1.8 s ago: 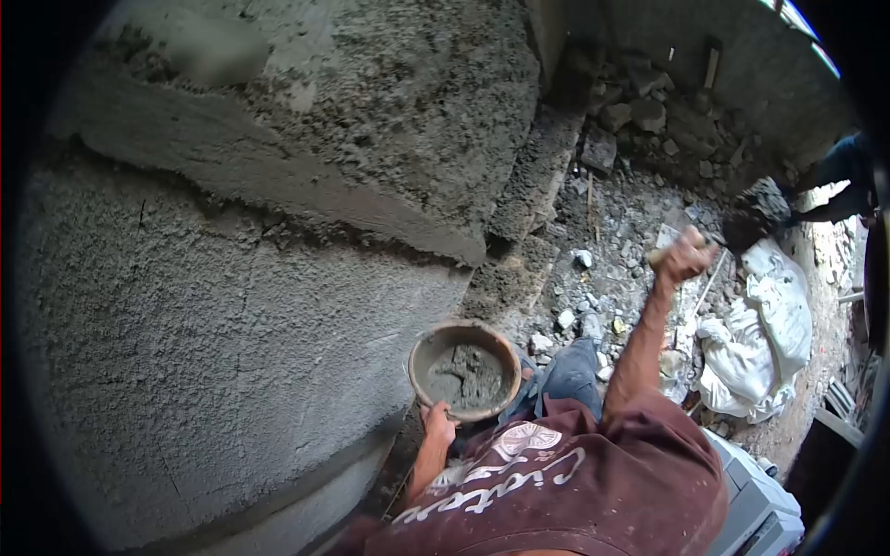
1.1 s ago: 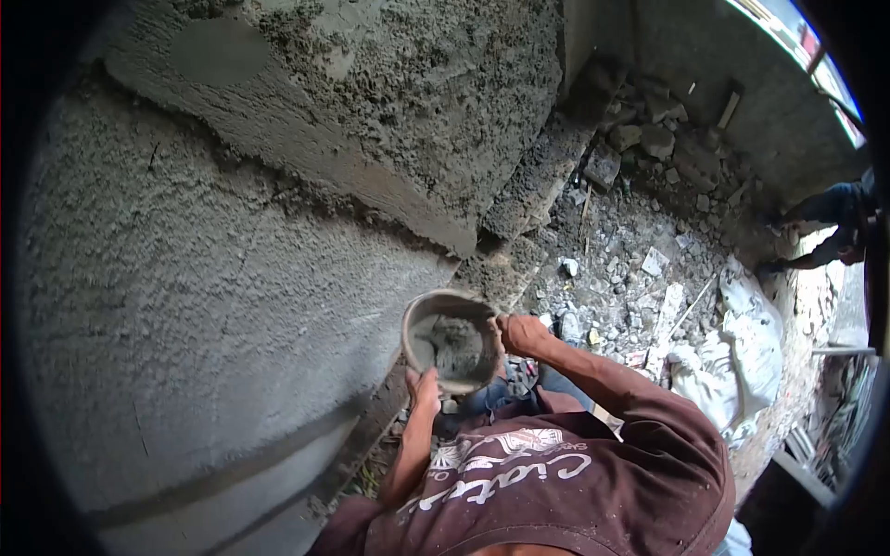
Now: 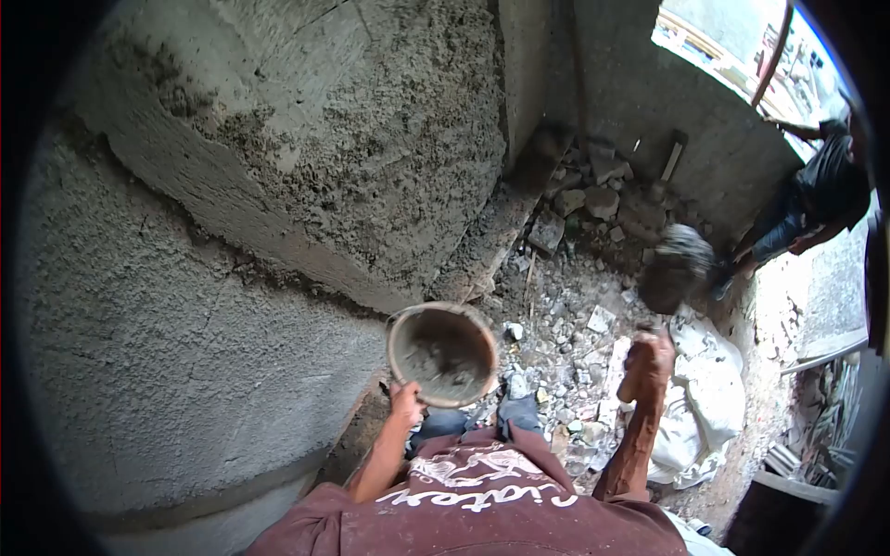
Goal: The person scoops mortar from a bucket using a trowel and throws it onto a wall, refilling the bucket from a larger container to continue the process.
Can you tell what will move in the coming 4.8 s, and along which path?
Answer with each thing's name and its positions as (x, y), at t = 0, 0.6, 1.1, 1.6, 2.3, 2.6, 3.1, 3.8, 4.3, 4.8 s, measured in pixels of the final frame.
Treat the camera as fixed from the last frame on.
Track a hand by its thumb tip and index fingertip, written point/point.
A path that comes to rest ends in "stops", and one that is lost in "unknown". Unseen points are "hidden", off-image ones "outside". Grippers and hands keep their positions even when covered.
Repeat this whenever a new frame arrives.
small tan plastic bucket: (442, 354) (357, 414) (382, 360) (398, 337) (431, 314) (395, 360) (391, 353) (478, 262) (508, 221) (434, 307)
wooden-handled metal trowel: (665, 299) (383, 188) (415, 366) (409, 363) (648, 261) (441, 173) (402, 337) (478, 282) (580, 193) (508, 104)
left hand: (417, 383)/(409, 369) (345, 433)/(342, 432) (370, 381)/(363, 369) (369, 362)/(364, 340) (405, 341)/(398, 331) (382, 391)/(369, 376) (370, 374)/(362, 368) (450, 287)/(443, 270) (479, 246)/(474, 243) (420, 331)/(411, 329)
right hand: (645, 331)/(642, 327) (360, 223)/(362, 216) (428, 378)/(430, 376) (413, 384)/(421, 387) (618, 268)/(617, 268) (426, 199)/(429, 209) (420, 346)/(426, 346) (483, 296)/(487, 301) (580, 215)/(577, 217) (497, 136)/(497, 134)

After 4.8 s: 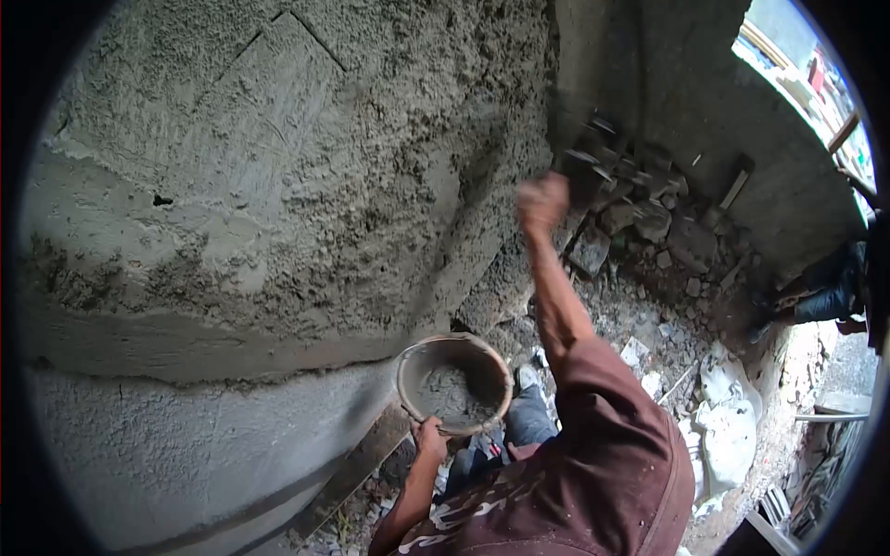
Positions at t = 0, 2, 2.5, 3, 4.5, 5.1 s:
small tan plastic bucket: (453, 384) (472, 332) (458, 365) (470, 372) (499, 365) (453, 377)
wooden-handled metal trowel: (567, 150) (727, 263) (563, 78) (576, 55) (488, 395) (644, 310)
left hand: (436, 414)/(427, 404) (445, 369)/(435, 350) (439, 393)/(434, 386) (452, 406)/(446, 395) (461, 391)/(456, 367) (429, 409)/(419, 393)
right hand: (547, 199)/(548, 195) (695, 245)/(688, 250) (540, 96)/(534, 105) (587, 68)/(569, 72) (497, 403)/(491, 408) (595, 303)/(599, 307)

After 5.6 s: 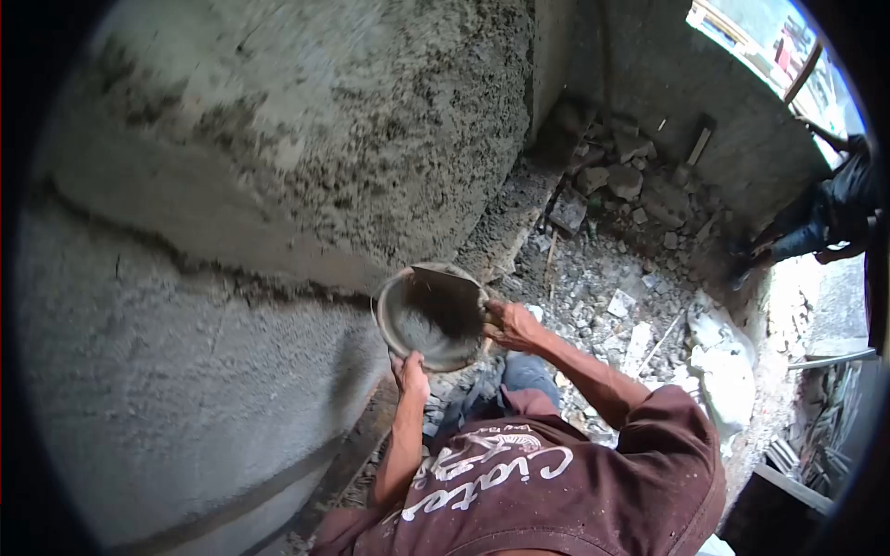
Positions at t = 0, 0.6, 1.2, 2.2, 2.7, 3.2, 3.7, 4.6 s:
small tan plastic bucket: (434, 317) (413, 337) (421, 316) (554, 201) (568, 184) (525, 237) (502, 237) (475, 330)
wooden-handled metal trowel: (462, 306) (421, 342) (456, 291) (577, 210) (590, 187) (530, 271) (565, 233) (549, 93)
left hand: (420, 351)/(405, 336) (391, 369)/(382, 344) (403, 359)/(394, 335) (530, 234)/(517, 214) (546, 216)/(538, 201) (482, 274)/(482, 231) (472, 266)/(464, 256) (462, 351)/(449, 350)
right hand: (481, 307)/(484, 299) (445, 349)/(450, 341) (467, 299)/(469, 294) (599, 233)/(599, 225) (609, 197)/(609, 206) (547, 267)/(551, 278) (581, 251)/(570, 256) (550, 89)/(544, 94)

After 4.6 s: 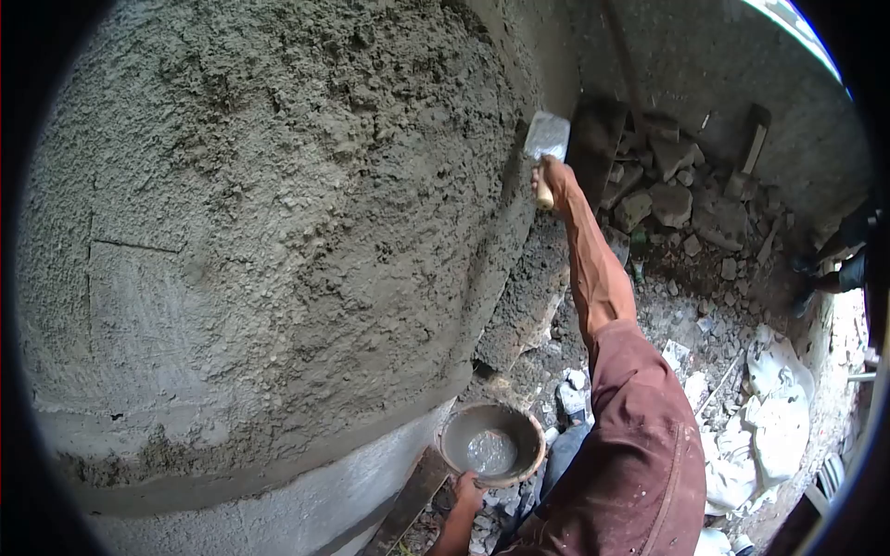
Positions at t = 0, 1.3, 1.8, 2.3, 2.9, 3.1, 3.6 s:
small tan plastic bucket: (491, 445) (454, 478) (415, 518) (384, 545) (452, 495) (445, 494) (423, 517)
wooden-handled metal trowel: (545, 153) (455, 496) (431, 526) (417, 516) outside outside (375, 525)
left hand: (474, 471)/(465, 465) (437, 499)/(434, 485) (404, 529)/(397, 513) (376, 555)/(369, 539) (421, 519)/(418, 499) (424, 518)/(416, 504) (409, 532)/(413, 527)
right hand: (545, 146)/(539, 155) (458, 493)/(469, 485) (444, 534)/(446, 528) (431, 528)/(443, 524) outside outside (401, 547)/(401, 537)

